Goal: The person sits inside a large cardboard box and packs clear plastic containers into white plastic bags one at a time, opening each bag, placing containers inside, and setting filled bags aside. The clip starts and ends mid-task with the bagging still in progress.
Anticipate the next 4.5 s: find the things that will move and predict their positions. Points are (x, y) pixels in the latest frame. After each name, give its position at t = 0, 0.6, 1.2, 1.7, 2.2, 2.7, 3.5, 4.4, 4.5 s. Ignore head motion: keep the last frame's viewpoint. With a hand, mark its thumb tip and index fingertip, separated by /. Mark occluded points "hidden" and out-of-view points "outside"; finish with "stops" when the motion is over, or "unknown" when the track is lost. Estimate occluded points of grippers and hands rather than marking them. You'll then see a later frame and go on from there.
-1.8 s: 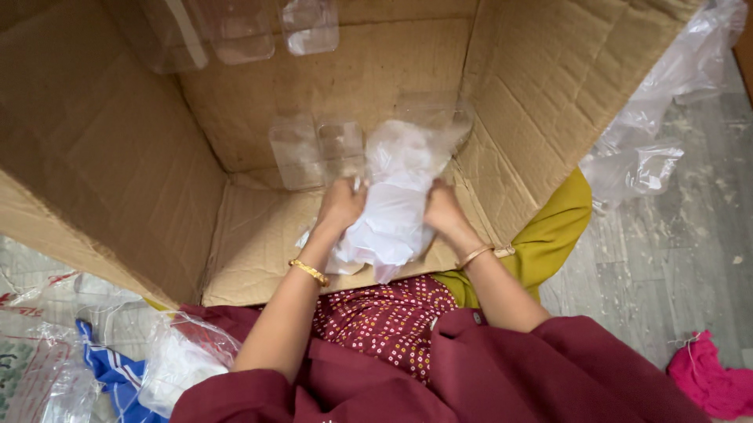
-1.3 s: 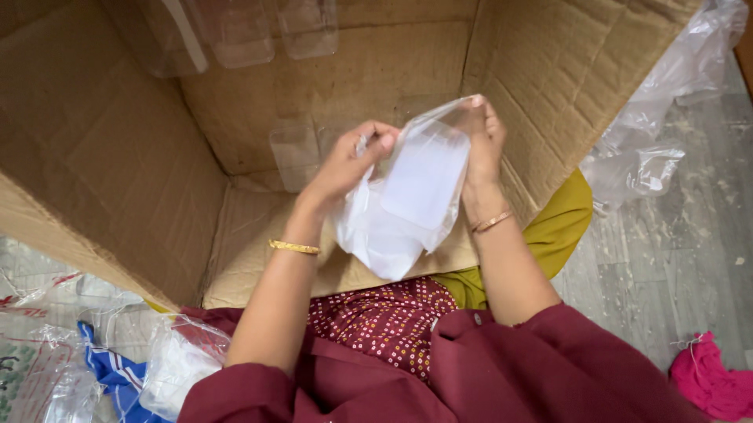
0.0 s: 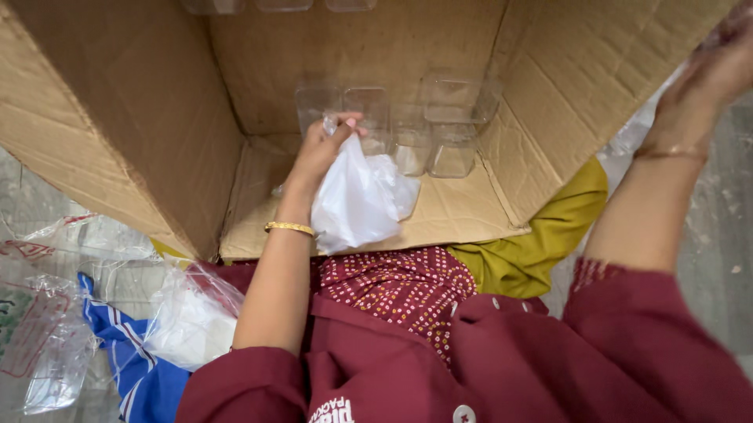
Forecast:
bunch of white plastic bags: (356, 197) (374, 194) (368, 199) (368, 204) (355, 208) (342, 197) (376, 237) (386, 226) (387, 225)
clear plastic container: (367, 114) (367, 114) (367, 114) (367, 114) (367, 114) (367, 114) (415, 140) (631, 124) hidden
translucent plastic bag: hidden hidden hidden (396, 188) (384, 180) (366, 132) (406, 133) (627, 122) hidden
left hand: (352, 120)/(360, 117) (371, 98)/(385, 115) (387, 136)/(389, 131) (389, 150)/(391, 140) (346, 126)/(342, 129) (334, 115)/(340, 94) (392, 138)/(390, 142) (422, 141)/(424, 145) (417, 139)/(422, 140)
right hand: (748, 5)/outside (400, 155)/(397, 145) (399, 169)/(398, 164) (411, 151)/(405, 146) (441, 134)/(435, 149) (389, 108)/(377, 87) (433, 125)/(430, 120) (653, 114)/(633, 117) (666, 81)/(641, 74)

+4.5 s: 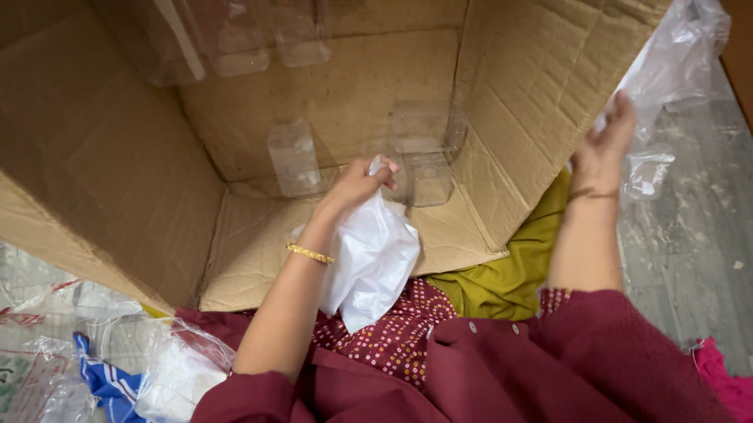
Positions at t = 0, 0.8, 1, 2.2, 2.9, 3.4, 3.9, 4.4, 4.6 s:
bunch of white plastic bags: (371, 256) (381, 252) (381, 251) (386, 206) (383, 219) (363, 247) (378, 247) stops
clear plastic container: (425, 125) (425, 125) (425, 125) (425, 125) (425, 125) (396, 165) (448, 202) (631, 114) hidden
translucent plastic bag: hidden hidden (406, 222) (419, 155) (418, 184) (394, 160) (441, 219) (633, 115) hidden
left hand: (391, 170)/(397, 170) (403, 179)/(405, 174) (407, 178)/(401, 176) (404, 100)/(394, 88) (383, 143)/(391, 139) (368, 169)/(362, 166) (408, 160)/(409, 158) (393, 177)/(393, 172) (384, 174)/(393, 170)
right hand: (626, 91)/(604, 85) (419, 191)/(417, 186) (428, 187)/(426, 185) (464, 135)/(467, 115) (444, 143)/(437, 137) (414, 165)/(412, 153) (485, 196)/(460, 182) (686, 138)/(668, 121) (667, 77)/(667, 63)

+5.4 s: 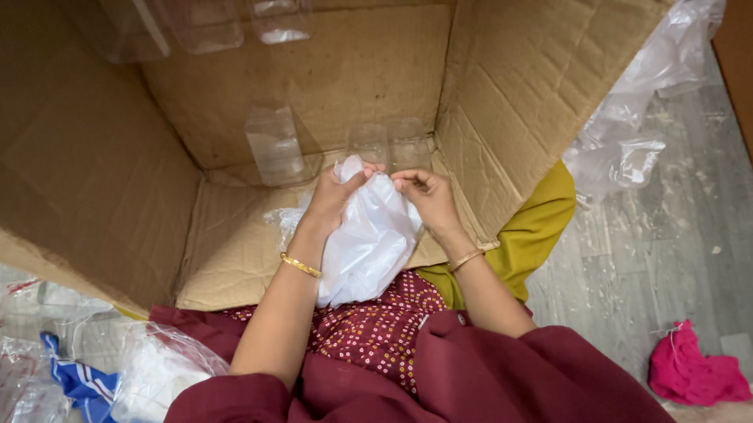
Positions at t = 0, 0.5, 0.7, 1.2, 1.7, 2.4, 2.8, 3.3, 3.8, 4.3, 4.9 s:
bunch of white plastic bags: (367, 241) (364, 244) (361, 252) (350, 262) (371, 255) (380, 235) (380, 264) (383, 275) (380, 256) (381, 254) (378, 250)
clear plastic container: (369, 146) (369, 146) (369, 146) (369, 146) hidden hidden (420, 187) (392, 196) (677, 122) hidden hidden
translucent plastic bag: hidden (379, 211) (382, 216) (369, 218) (410, 214) (426, 193) (423, 178) (380, 192) (676, 116) hidden hidden
left hand: (371, 174)/(375, 169) (372, 174)/(372, 173) (361, 173)/(368, 179) (344, 195)/(339, 190) (381, 164)/(382, 144) (376, 151)/(383, 159) (393, 193)/(394, 198) (383, 179)/(396, 180) (407, 178)/(408, 163) (395, 175)/(404, 172) (395, 168)/(401, 164)
right hand: (397, 188)/(395, 182) (397, 180)/(392, 176) (411, 175)/(406, 182) (391, 191)/(391, 184) (449, 167)/(448, 148) (437, 143)/(429, 140) (432, 171)/(430, 160) (438, 164)/(431, 149) (674, 173)/(697, 145) (707, 35)/(713, 26) (428, 176)/(426, 173)

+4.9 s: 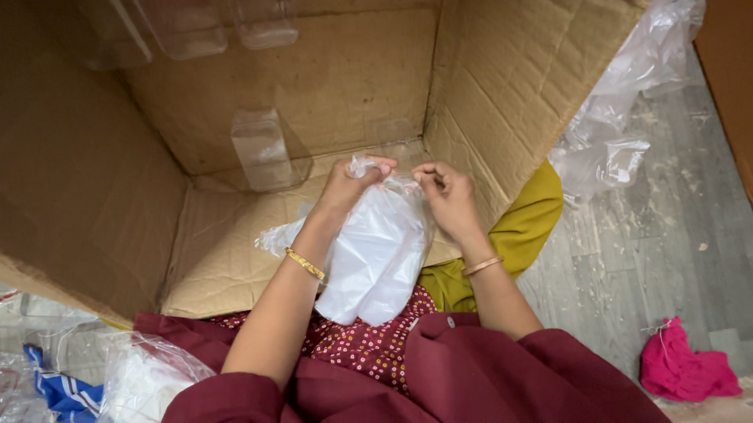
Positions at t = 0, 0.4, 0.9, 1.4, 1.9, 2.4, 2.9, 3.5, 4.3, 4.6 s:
bunch of white plastic bags: (371, 253) (366, 268) (376, 263) (363, 257) (373, 255) (366, 276) (370, 253) stops
clear plastic container: (397, 146) (397, 146) (397, 146) (397, 146) (374, 174) (295, 206) (659, 61) hidden hidden hidden
translucent plastic bag: (398, 217) (392, 223) (396, 189) (357, 161) (379, 163) (312, 195) (648, 68) hidden hidden hidden
left hand: (387, 171)/(392, 167) (356, 172)/(359, 173) (369, 189)/(367, 180) (348, 162)/(351, 156) (353, 195)/(351, 196) (350, 179)/(352, 166) (356, 181)/(362, 174) (347, 173)/(358, 161) (360, 178)/(358, 171) (357, 176)/(361, 179)
right hand: (419, 178)/(417, 176) (449, 178)/(441, 191) (431, 168)/(426, 161) (399, 151)/(393, 139) (383, 182)/(385, 173) (340, 236)/(349, 160) (678, 91)/(669, 86) (381, 159)/(378, 130) (389, 172)/(385, 171) (392, 164)/(390, 166)

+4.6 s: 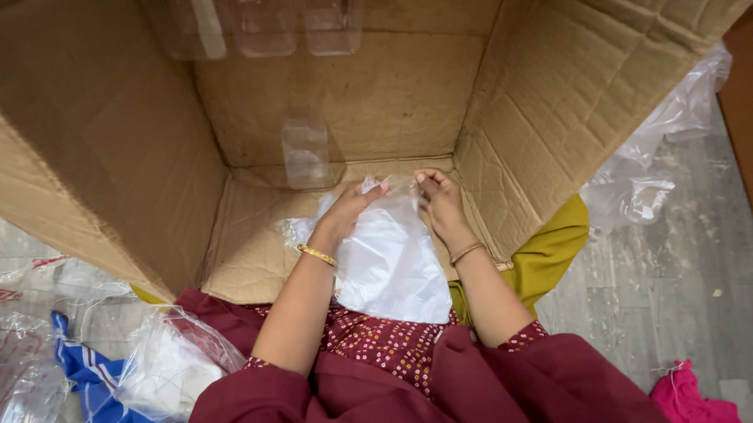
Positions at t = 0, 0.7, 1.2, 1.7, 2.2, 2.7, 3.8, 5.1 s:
bunch of white plastic bags: (388, 261) (330, 223) (365, 225) (368, 236) (375, 258) (368, 273) (293, 157) (321, 249)
clear plastic container: (306, 152) (306, 152) (373, 166) (377, 167) (361, 172) (501, 173) hidden hidden
clear plastic container: (265, 28) (265, 28) (265, 28) (265, 28) (265, 28) (265, 28) (265, 28) (312, 129)
clear plastic container: (333, 27) (333, 27) (333, 27) (333, 27) (333, 27) (333, 27) (333, 27) (388, 137)
translucent plastic bag: (400, 217) (318, 175) (382, 171) (385, 160) (354, 165) (485, 169) hidden hidden
left hand: (385, 185)/(388, 189) (287, 147)/(284, 144) (340, 135)/(349, 140) (349, 167)/(347, 175) (373, 190)/(370, 172) (367, 199)/(371, 201) (218, 102)/(146, 59) (294, 178)/(288, 176)
right hand: (419, 178)/(417, 179) (340, 133)/(325, 118) (390, 142)/(383, 152) (387, 143)/(381, 143) (408, 157)/(386, 157) (516, 223)/(552, 177) (560, 115)/(590, 91) (400, 180)/(411, 156)

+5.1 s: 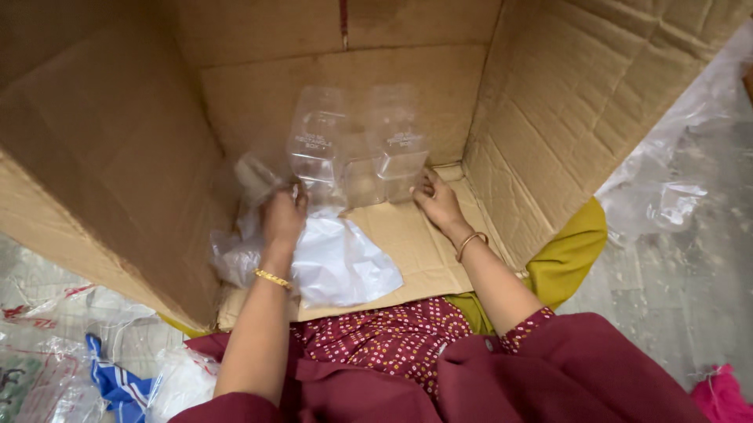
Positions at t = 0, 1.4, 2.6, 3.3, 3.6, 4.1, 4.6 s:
bunch of white plastic bags: (335, 261) (343, 268) (388, 276) (391, 277) (390, 277) (386, 287) (404, 271)
clear plastic container: (320, 147) (342, 149) stops
translucent plastic bag: hidden hidden hidden hidden (407, 243) (419, 253) (425, 219)
left hand: (306, 193)/(300, 191) (298, 182)/(295, 178) (389, 207)/(396, 191) (398, 207)/(406, 194) (403, 202)/(392, 202) (373, 201)/(376, 210) (386, 187)/(377, 164)
right hand: (410, 189)/(420, 164) (398, 207)/(404, 165) (409, 217)/(411, 200) (413, 216)/(416, 197) (425, 207)/(420, 198) (473, 198)/(463, 217) (437, 171)/(431, 160)

